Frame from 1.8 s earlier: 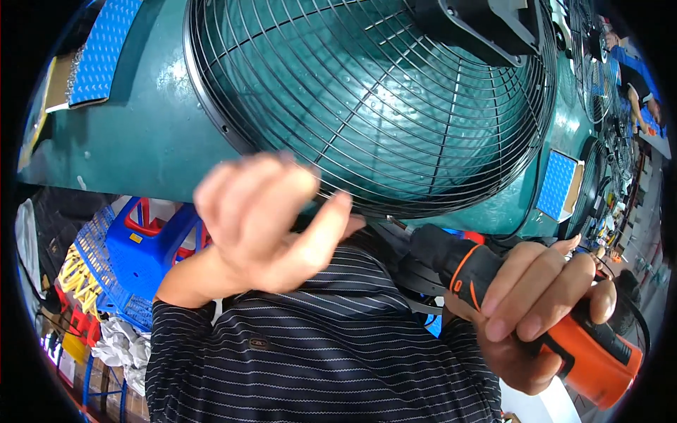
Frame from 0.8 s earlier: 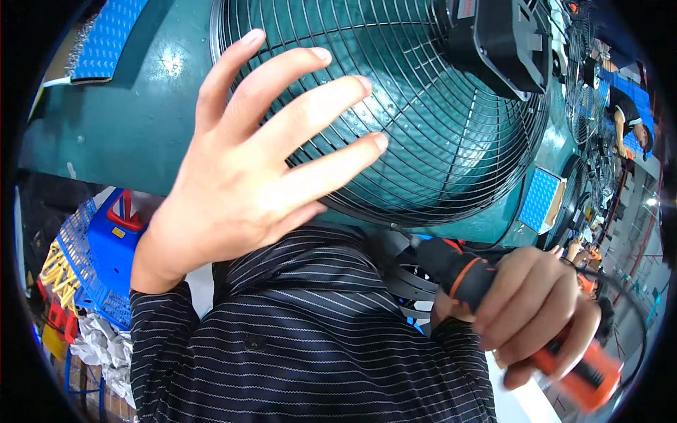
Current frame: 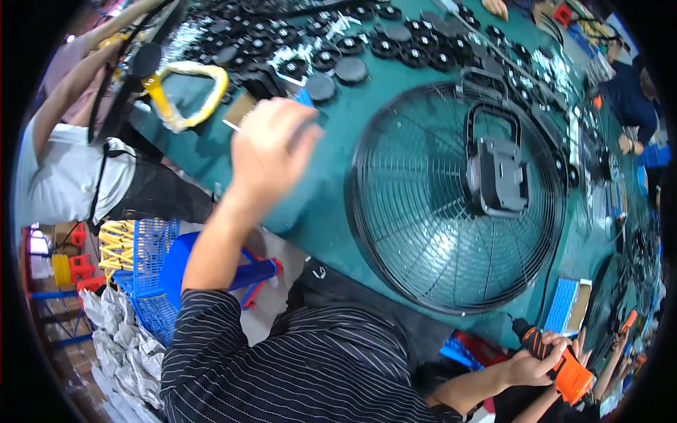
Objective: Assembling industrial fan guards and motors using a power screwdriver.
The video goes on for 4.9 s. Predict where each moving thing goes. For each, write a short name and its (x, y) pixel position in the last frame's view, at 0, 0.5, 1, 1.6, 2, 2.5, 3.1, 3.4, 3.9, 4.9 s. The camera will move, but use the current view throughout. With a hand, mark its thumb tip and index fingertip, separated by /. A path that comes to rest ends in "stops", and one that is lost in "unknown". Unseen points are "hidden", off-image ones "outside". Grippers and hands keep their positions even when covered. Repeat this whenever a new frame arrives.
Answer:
orange and black power screwdriver: (551, 357) hidden hidden hidden (494, 342) (461, 371) (458, 344) (440, 307) (433, 298) (389, 269)
black wire fan guard with motor: (460, 196) (460, 196) (460, 196) (460, 196) (460, 196) (460, 196) (460, 196) (460, 196) (460, 196) (448, 203)
small silver screw: hidden hidden hidden hidden hidden (361, 327) (376, 280) (372, 255) (368, 249) hidden
left hand: (315, 145)/(311, 122) (270, 116)/(271, 114) (268, 124)/(265, 117) (253, 111)/(257, 106) (280, 216)/(286, 205) (353, 329)/(358, 321) (376, 296)/(347, 282) (377, 279)/(343, 265) (373, 273)/(347, 254) (390, 230)/(398, 223)
right hand: (563, 341)/(571, 337) (562, 310)/(578, 306) (556, 318)/(571, 305) (558, 332)/(574, 311) (555, 369)/(580, 325) (494, 403)/(530, 356) (470, 383)/(517, 346) (440, 345)/(491, 303) (425, 340)/(468, 296) (367, 301)/(410, 252)

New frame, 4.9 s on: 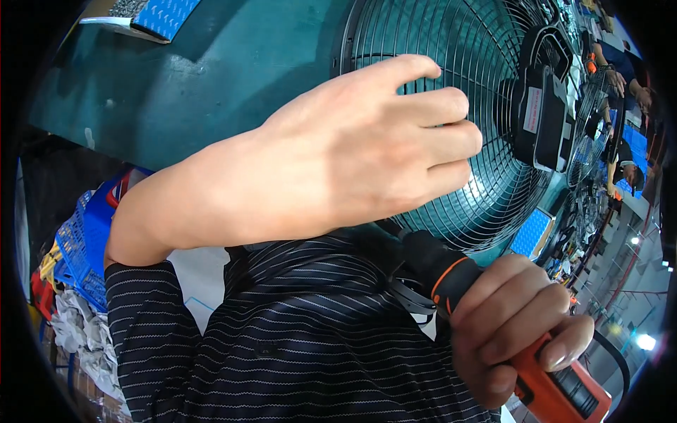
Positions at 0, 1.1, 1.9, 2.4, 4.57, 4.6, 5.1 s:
orange and black power screwdriver: (502, 330) (475, 270) (480, 254) (469, 258) (470, 252) stops
black wire fan guard with motor: (465, 122) (538, 217) (524, 194) (499, 145) (480, 122) stops
left hand: (410, 168)/(429, 163) (383, 200)/(463, 149) (431, 247)/(473, 205) (362, 206)/(429, 169) unknown
right hand: (482, 387)/(563, 348) (479, 265)/(485, 256) (480, 250)/(485, 242) (466, 250)/(472, 242) (477, 246)/(481, 238) (477, 247)/(481, 239) (476, 249)/(484, 233)

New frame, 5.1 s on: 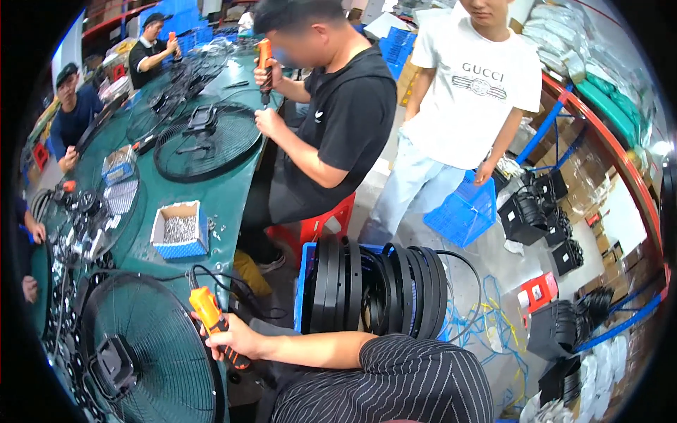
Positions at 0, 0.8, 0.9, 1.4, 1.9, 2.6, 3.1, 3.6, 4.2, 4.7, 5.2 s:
orange and black power screwdriver: (218, 328) (249, 330) (250, 330) (249, 333) (251, 332) (191, 416) outside outside outside outside (130, 376)
black wire fan guard with motor: (148, 357) (148, 357) (148, 357) (148, 357) (148, 357) (148, 357) (148, 357) (148, 357) (148, 357) (148, 357) (146, 374)
left hand: outside (240, 421)/(238, 413) (240, 420)/(239, 412) (240, 415)/(239, 405) (250, 413)/(245, 401) outside outside outside outside outside outside
right hand: (207, 342)/(198, 328) (230, 343)/(218, 322) (232, 346)/(219, 323) (235, 355)/(219, 330) (238, 356)/(221, 331) (180, 412)/(156, 388) outside outside unknown

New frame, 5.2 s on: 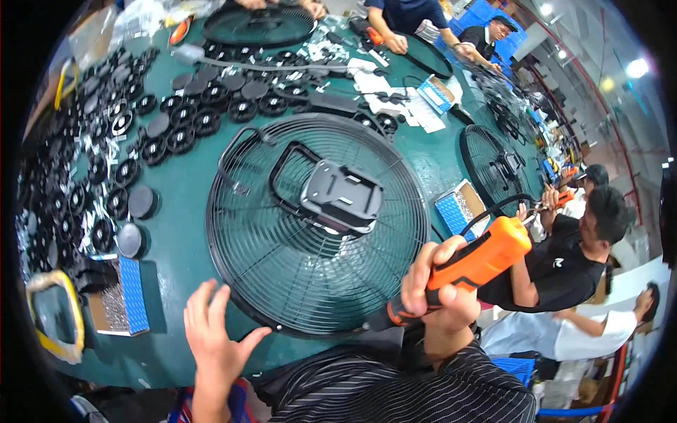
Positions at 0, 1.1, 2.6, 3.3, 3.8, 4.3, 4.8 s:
orange and black power screwdriver: (455, 275) (491, 256) (442, 258) (498, 311) (487, 318) (453, 338) (409, 345)
black wire fan guard with motor: (317, 224) (340, 225) (301, 232) (318, 228) stops
small silver screw: hidden hidden hidden hidden hidden (350, 359) (326, 359)
left hand: (265, 331)/(222, 292) (108, 311)/(104, 304) (181, 282)/(184, 275) (326, 363)/(322, 362) (329, 365)/(334, 357) (337, 366)/(347, 356) (320, 365)/(320, 356)
right hand: (444, 290)/(441, 253) (482, 250)/(486, 235) (436, 251)/(426, 241) (476, 338)/(483, 299) (481, 339)/(483, 303) (486, 335)/(482, 299) (453, 353)/(457, 306)

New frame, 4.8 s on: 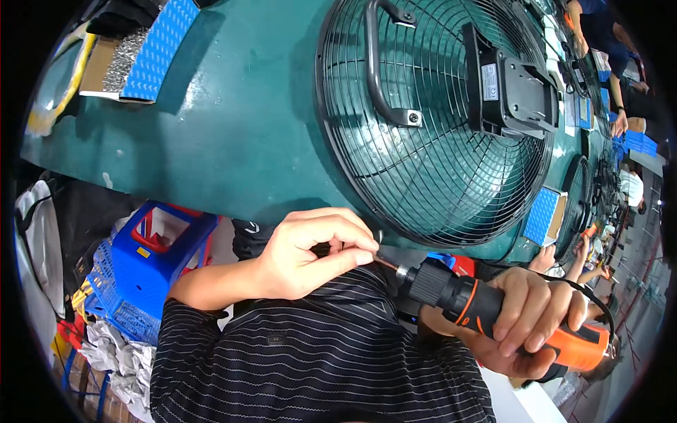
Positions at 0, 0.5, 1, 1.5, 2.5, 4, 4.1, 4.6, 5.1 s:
orange and black power screwdriver: (506, 314) (525, 304) (514, 316) (507, 299) (525, 324) (446, 285) (444, 303) (498, 316) (485, 317)
small silver screw: (374, 257) (424, 233) (426, 256) hidden hidden (342, 288) (341, 297) (347, 258) (367, 204)
left hand: (360, 259)/(371, 248) (337, 239)/(350, 220) (349, 223)/(354, 216) (346, 226)/(354, 210) (368, 276)/(382, 265) (334, 278)/(343, 260) (333, 281)/(341, 263) (349, 259)/(328, 247) (359, 219)/(317, 218)
right hand: (552, 356)/(581, 312) (564, 344)/(587, 307) (537, 346)/(559, 315) (530, 314)/(553, 295) (555, 339)/(573, 306) (539, 294)/(563, 259) (537, 310)/(562, 278) (534, 354)/(566, 307) (469, 387)/(536, 346)

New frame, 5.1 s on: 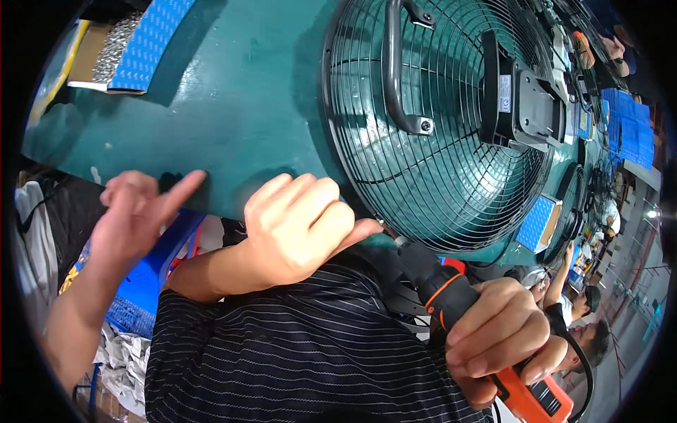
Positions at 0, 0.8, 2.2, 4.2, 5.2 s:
orange and black power screwdriver: (487, 336) (463, 310) (534, 306) (538, 271) (557, 344)
black wire fan guard with motor: (444, 116) (444, 116) (445, 99) (429, 75) (429, 75)
small silver screw: (381, 222) (371, 204) hidden hidden hidden
left hand: (365, 229)/(325, 229) (359, 226)/(325, 211) (338, 208)/(350, 159) (117, 57)/(114, 53) (251, 225)/(242, 201)
right hand: (469, 397)/(530, 365) (448, 393)/(537, 374) (519, 353)/(560, 329) (554, 250)/(563, 248) (543, 361)/(570, 332)

